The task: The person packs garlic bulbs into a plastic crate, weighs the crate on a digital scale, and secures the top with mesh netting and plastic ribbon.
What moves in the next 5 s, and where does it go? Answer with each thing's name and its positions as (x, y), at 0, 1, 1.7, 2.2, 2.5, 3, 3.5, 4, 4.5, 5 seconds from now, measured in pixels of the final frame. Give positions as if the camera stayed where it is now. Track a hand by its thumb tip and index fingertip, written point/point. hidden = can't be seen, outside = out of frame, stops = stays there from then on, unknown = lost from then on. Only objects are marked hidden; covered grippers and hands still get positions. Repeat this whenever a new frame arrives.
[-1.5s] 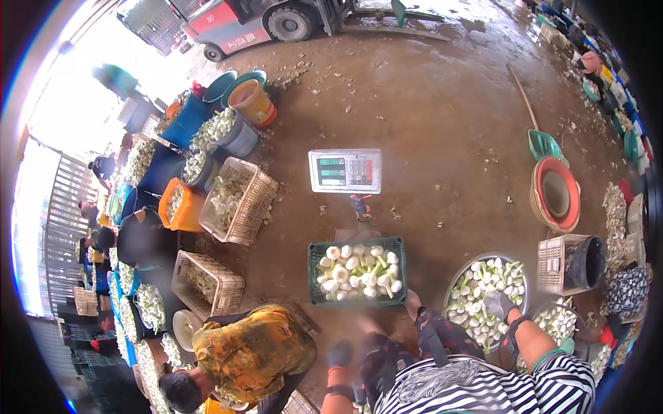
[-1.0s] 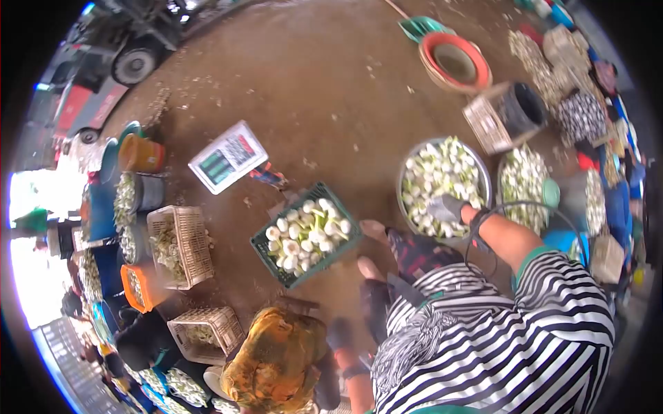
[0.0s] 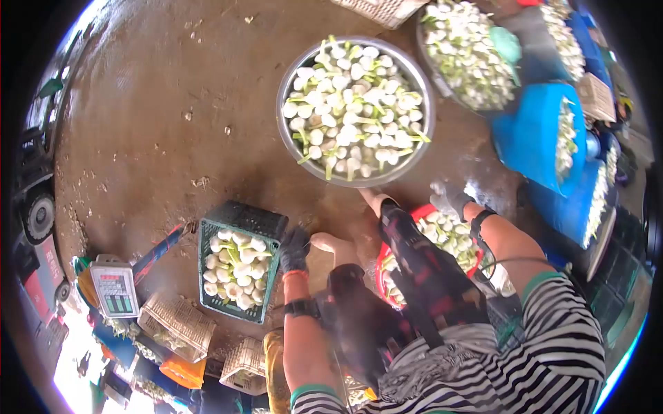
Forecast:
garlic bulb with stem: hidden hidden (326, 138) (306, 175) (252, 281) (226, 303) stops
handful of garlic bulbs: hidden (397, 145) (417, 116) (380, 135) (253, 241) (212, 263) (219, 254) stops
left hand: (300, 228)/(301, 225) (340, 149)/(326, 139) (344, 148)/(333, 138) (308, 177)/(297, 176) (249, 285)/(244, 285) (220, 307)/(224, 303) (267, 311)/(265, 309) (291, 270)/(287, 267) (323, 212)/(321, 208) (356, 184)/(355, 183)
right hand: (436, 195)/(437, 184) (389, 134)/(390, 135) (411, 103)/(408, 102) (368, 138)/(360, 130) (242, 249)/(230, 239) (208, 283)/(196, 277) (272, 258)/(263, 249) (313, 241)/(314, 228) (401, 167)/(404, 163) (400, 111)/(407, 109)

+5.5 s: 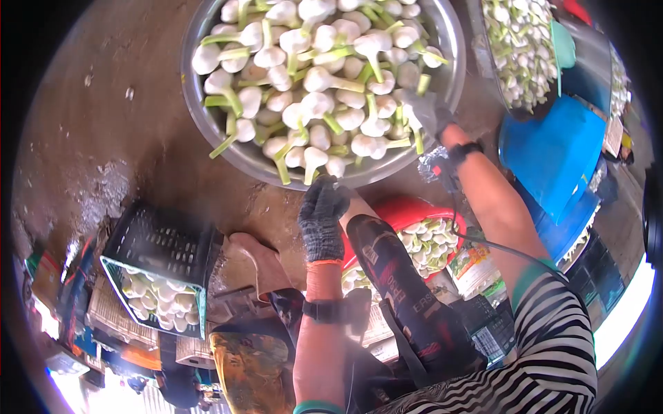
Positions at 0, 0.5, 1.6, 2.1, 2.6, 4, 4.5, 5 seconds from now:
garlic bulb with stem: (412, 108) (283, 234) (268, 282) (230, 344) (226, 360) (186, 364) (144, 339) (153, 340)
garlic bulb with stem: hidden hidden (378, 93) (163, 335) (178, 318) stops
left hand: (327, 188)/(326, 178) (287, 236)/(270, 219) (258, 284)/(255, 268) (222, 349)/(222, 334) (224, 364)/(222, 358) (208, 348)/(207, 341) (222, 333)/(216, 325) (211, 340)/(212, 330)
right hand: (404, 93)/(404, 97) (327, 200)/(322, 187) (350, 107)/(357, 83) (164, 361)/(150, 360) (187, 352)/(175, 348) (189, 371)/(178, 356) (133, 338)/(146, 337) (147, 347)/(149, 329)

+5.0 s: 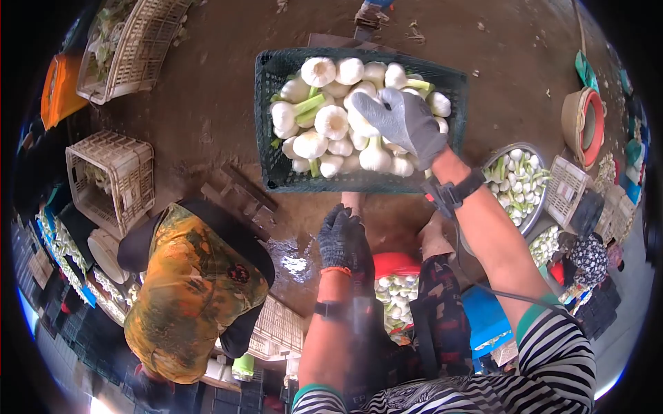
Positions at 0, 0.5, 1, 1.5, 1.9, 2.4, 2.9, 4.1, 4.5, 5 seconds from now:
garlic bulb with stem: (362, 103) (294, 90) (295, 80) (294, 96) hidden hidden hidden hidden hidden hidden
left hand: (347, 212)/(343, 205) (330, 214)/(331, 205) (330, 216)/(328, 205) (366, 259)/(358, 246) (360, 347)/(349, 337) (401, 351)/(392, 348) (426, 363)/(429, 355) (489, 346)/(490, 343) (463, 363)/(464, 359) (397, 381)/(397, 380)
right hand: (358, 105)/(380, 114) (287, 114)/(292, 92) (282, 110)/(270, 88) (490, 277)/(489, 268) (540, 286)/(538, 284) (504, 315)/(506, 311) (440, 336)/(457, 331) (453, 368)/(457, 363) (437, 373)/(439, 369) (427, 377)/(426, 372)

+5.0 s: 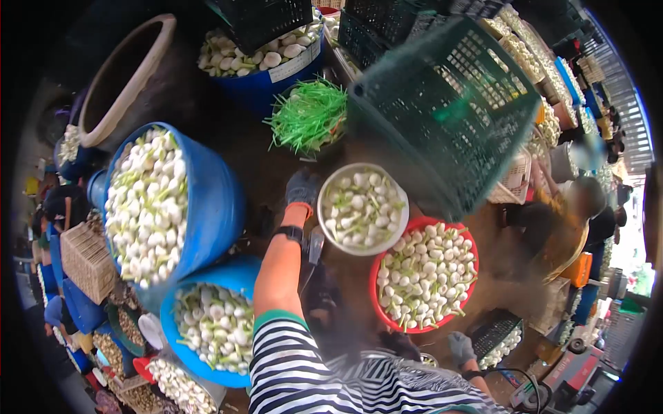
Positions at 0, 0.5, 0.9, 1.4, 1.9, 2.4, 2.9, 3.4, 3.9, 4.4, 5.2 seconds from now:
bundle of green plastic ribbons: (308, 114) (308, 114) (310, 113) (293, 102) (262, 162) (403, 283) (446, 323) (447, 316) (435, 282) (438, 294) (438, 294)
single green plastic ribbon: hidden hidden hidden hidden hidden hidden hidden (468, 384) outside outside outside
left hand: (316, 177)/(307, 172) (326, 112)/(320, 103) (297, 108)/(292, 104) (281, 93)/(280, 93) (254, 149)/(254, 134) (433, 298)/(439, 298) (484, 355)/(478, 355) (482, 353)/(479, 351) (465, 327)/(476, 299) outside outside
right hand: (447, 337)/(447, 334) (411, 320)/(409, 323) (359, 232)/(360, 227) (349, 216)/(352, 214) (349, 207)/(351, 199) (465, 318)/(457, 308) (489, 379)/(493, 369) (465, 392)/(464, 389) outside outside outside

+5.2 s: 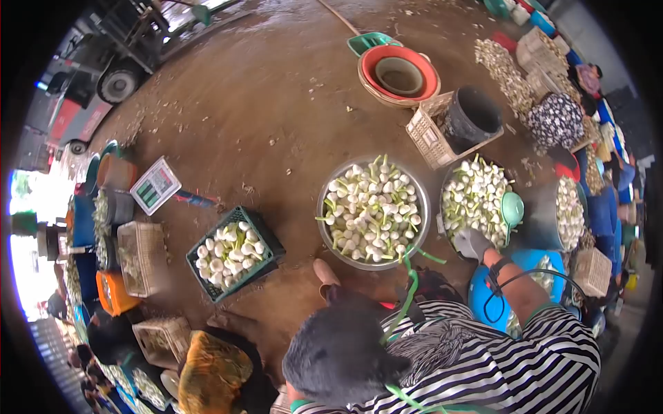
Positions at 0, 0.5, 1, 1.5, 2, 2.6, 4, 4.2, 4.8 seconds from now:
single green plastic ribbon: (408, 300) (263, 228) (453, 45) stops
stack of nested basins: (399, 76) (399, 76) (399, 76) (399, 76) (399, 76) (399, 76) (465, 54) (490, 87) (490, 100)
left hand: (344, 324)/(351, 314) (277, 296)/(296, 268) (283, 153)/(288, 148) (242, 135)/(245, 136) (268, 105)/(269, 103) (338, 47)/(339, 53) (438, 21)/(439, 23) (475, 48)/(474, 50) (475, 57)/(471, 61)
right hand: (458, 242)/(460, 245) (442, 308)/(441, 308) (427, 297)/(426, 299) (364, 197)/(367, 202) (366, 180)/(368, 188) (421, 80)/(422, 85) (496, 92)/(495, 97) (518, 120)/(514, 129) (506, 135)/(501, 143)

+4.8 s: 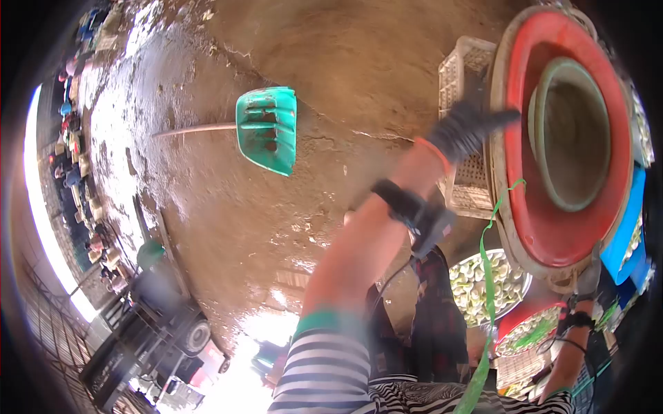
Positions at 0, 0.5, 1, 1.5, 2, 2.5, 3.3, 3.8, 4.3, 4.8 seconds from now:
green shovel with wooden handle: (266, 128) (266, 128) (266, 128) (266, 128) (266, 128) (267, 114) (254, 57) stops
left hand: (518, 116)/(479, 76) (505, 135)/(467, 77) (382, 177)/(378, 160) (298, 236)/(296, 232) (270, 271)/(275, 268) (282, 231)/(285, 227) (314, 256)/(320, 253) (379, 336)/(383, 330) (409, 326)/(411, 318) (417, 290)/(419, 285)
right hand: (601, 246)/(594, 234) (573, 262)/(572, 248) (533, 288)/(522, 282) (376, 197)/(377, 193) (285, 145)/(287, 150) (283, 100)/(288, 100) (318, 96)/(322, 95) (320, 208)/(327, 198) (365, 280)/(365, 277) (364, 241)/(365, 240)

